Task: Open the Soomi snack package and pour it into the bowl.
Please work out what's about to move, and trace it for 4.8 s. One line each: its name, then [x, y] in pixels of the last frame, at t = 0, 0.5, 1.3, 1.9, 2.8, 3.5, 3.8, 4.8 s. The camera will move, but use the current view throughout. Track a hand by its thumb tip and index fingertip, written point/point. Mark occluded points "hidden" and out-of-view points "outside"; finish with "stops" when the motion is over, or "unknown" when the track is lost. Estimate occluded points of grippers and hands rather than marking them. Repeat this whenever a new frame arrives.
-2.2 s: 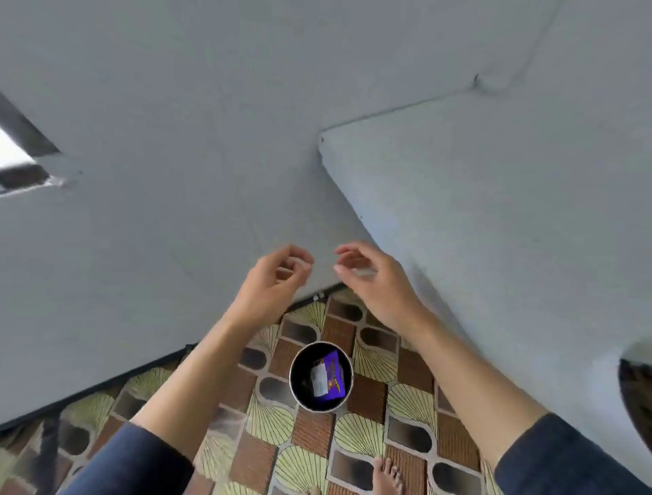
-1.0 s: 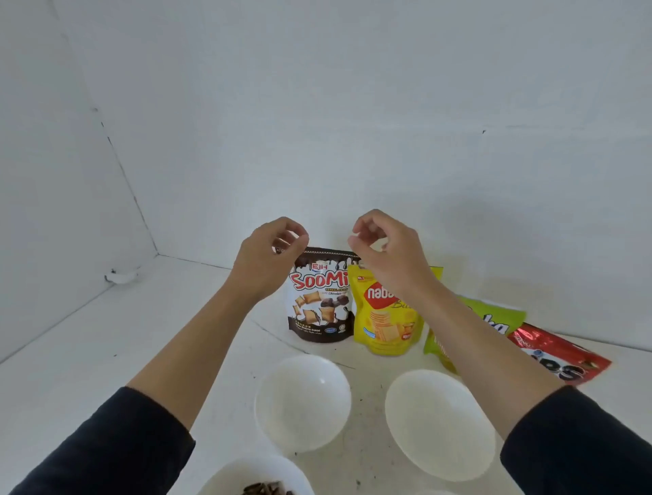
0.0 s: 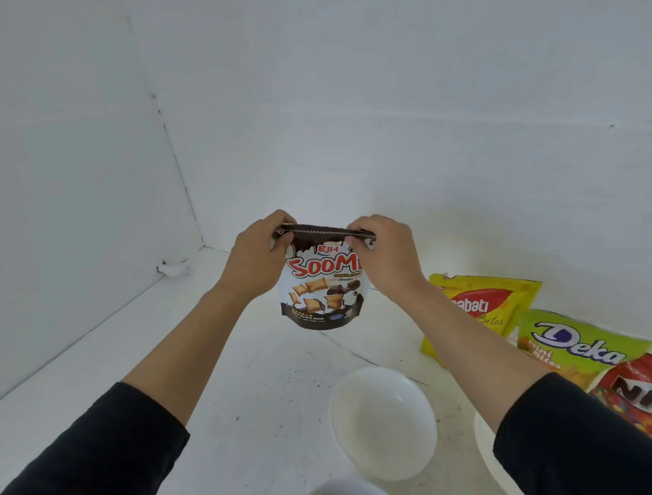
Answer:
brown and white Soomi snack pouch: [323, 278] [227, 411] [219, 439] [209, 445] [214, 435] [228, 422] [250, 430] [249, 436]
left hand: [285, 230]/[293, 229] [171, 350]/[182, 357] [169, 387]/[189, 375] [168, 396]/[176, 385] [138, 394]/[135, 407] [172, 367]/[183, 356] [234, 384]/[245, 379] [246, 389]/[259, 383]
right hand: [350, 237]/[347, 234] [253, 346]/[250, 344] [235, 373]/[217, 370] [194, 387]/[183, 391] [200, 379]/[213, 375] [273, 361]/[275, 363] [267, 383]/[271, 385] [279, 395]/[264, 399]

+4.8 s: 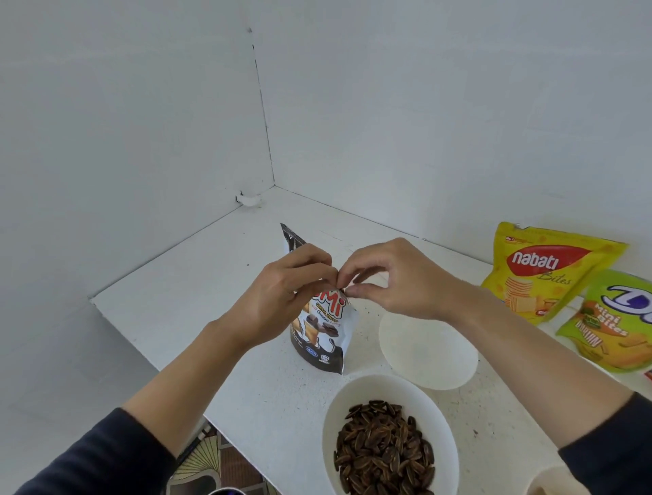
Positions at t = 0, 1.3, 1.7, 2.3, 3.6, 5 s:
brown and white Soomi snack pouch: [320, 318] [315, 336] [313, 341] [313, 325] [309, 317] [308, 313]
left hand: [323, 279]/[333, 277] [322, 267]/[326, 268] [334, 272]/[335, 267] [319, 263]/[321, 268] [311, 265]/[297, 268] [287, 260]/[272, 259]
right hand: [351, 287]/[339, 286] [351, 276]/[336, 270] [354, 274]/[338, 272] [359, 273]/[345, 274] [320, 287]/[338, 286] [333, 269]/[350, 278]

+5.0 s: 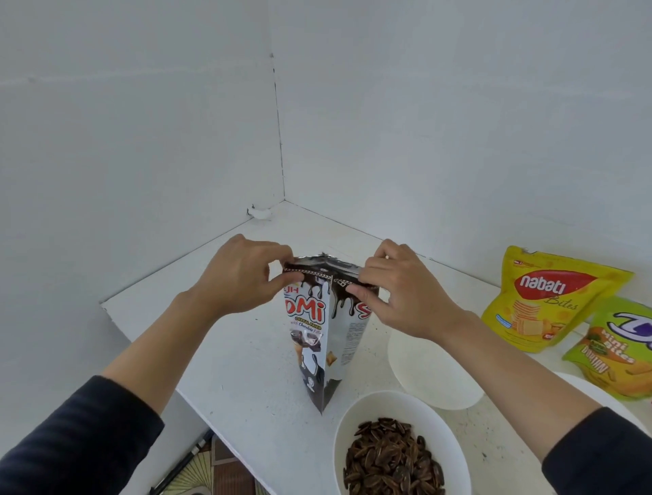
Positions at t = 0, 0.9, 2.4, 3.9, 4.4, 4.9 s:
brown and white Soomi snack pouch: [324, 327] [339, 288] [371, 276] [381, 273] [389, 276] [389, 265]
left hand: [305, 274]/[290, 272] [316, 305]/[319, 281] [300, 241]/[314, 238] [346, 225]/[346, 216] [364, 224]/[366, 213] [366, 214]/[371, 201]
right hand: [350, 284]/[366, 294] [350, 227]/[351, 228] [433, 252]/[437, 239] [436, 282]/[451, 269] [438, 286]/[456, 281] [440, 278]/[461, 272]

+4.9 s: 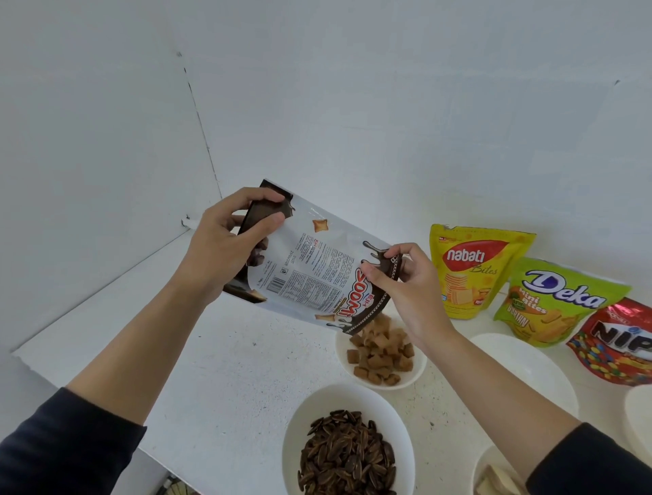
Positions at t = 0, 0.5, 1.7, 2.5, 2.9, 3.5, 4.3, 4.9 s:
brown and white Soomi snack pouch: [312, 261] [308, 234] [349, 266] [344, 276] [342, 262] [336, 262] [332, 269] [183, 337]
left hand: [279, 214]/[281, 200] [277, 182]/[281, 160] [334, 231]/[347, 209] [323, 240]/[338, 222] [303, 227]/[312, 210] [287, 243]/[284, 220] [303, 310]/[299, 266] [121, 324]/[104, 303]
right hand: [365, 266]/[384, 258] [368, 242]/[388, 235] [380, 272]/[420, 255] [378, 309]/[384, 285] [392, 280]/[406, 260] [376, 305]/[377, 288] [379, 239]/[394, 218] [217, 277]/[211, 270]

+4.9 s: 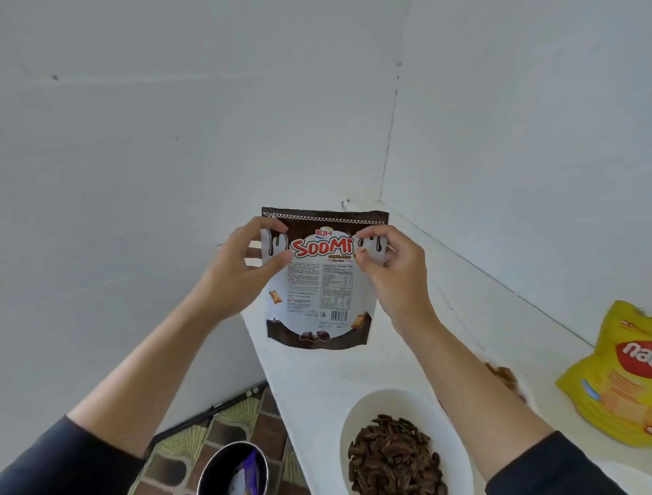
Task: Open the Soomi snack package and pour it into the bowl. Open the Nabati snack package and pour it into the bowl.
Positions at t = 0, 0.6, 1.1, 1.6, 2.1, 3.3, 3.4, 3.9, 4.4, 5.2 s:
brown and white Soomi snack pouch: [321, 279] [126, 304] [135, 359] [204, 439] [220, 466] hidden hidden hidden hidden hidden
yellow Nabati snack pouch: [621, 376] [621, 376] [621, 376] [621, 376] [621, 376] [621, 376] [621, 376] [621, 376] outside [484, 265]
left hand: [291, 250]/[288, 231] [65, 276]/[66, 273] [111, 330]/[101, 314] [185, 425]/[185, 418] [203, 460]/[207, 452] [283, 254]/[281, 260] [339, 259]/[336, 266] [635, 303]/[634, 295] outside/[651, 322] [479, 205]/[482, 207]
right hand: [360, 248]/[360, 240] [175, 268]/[166, 255] [169, 329]/[172, 317] [224, 422]/[228, 413] [236, 460]/[239, 455] [331, 279]/[333, 276] [388, 289]/[391, 286] outside outside [536, 232]/[532, 224]

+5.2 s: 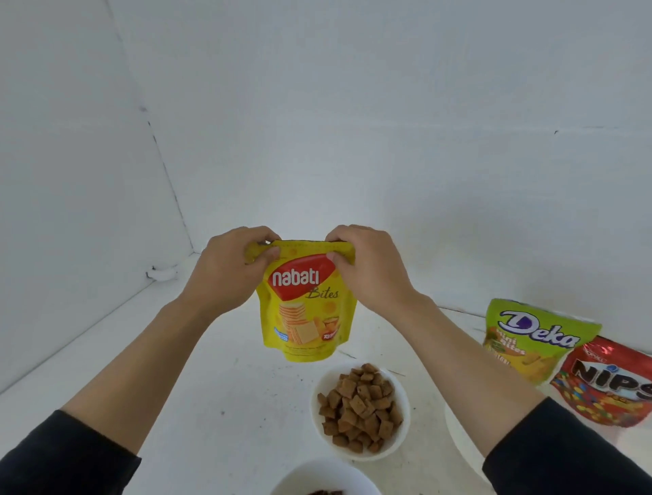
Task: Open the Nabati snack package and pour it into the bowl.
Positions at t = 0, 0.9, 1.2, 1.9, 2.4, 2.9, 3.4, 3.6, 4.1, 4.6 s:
yellow Nabati snack pouch: [306, 299] [191, 399] [191, 403] [189, 408] [185, 407] [181, 410] [180, 410] [181, 411] [194, 419] [200, 422]
left hand: [275, 244]/[280, 244] [154, 360]/[160, 356] [151, 366]/[158, 359] [150, 369]/[155, 363] [149, 375]/[151, 367] [147, 374]/[149, 367] [144, 377]/[144, 371] [146, 379]/[150, 371] [171, 374]/[177, 376] [180, 385]/[189, 380]
right hand: [331, 251]/[324, 245] [203, 351]/[185, 351] [200, 358]/[185, 356] [197, 358]/[188, 362] [175, 364]/[171, 367] [166, 367]/[164, 363] [163, 363]/[160, 362] [174, 359]/[167, 364] [191, 371]/[183, 377] [198, 382]/[188, 386]

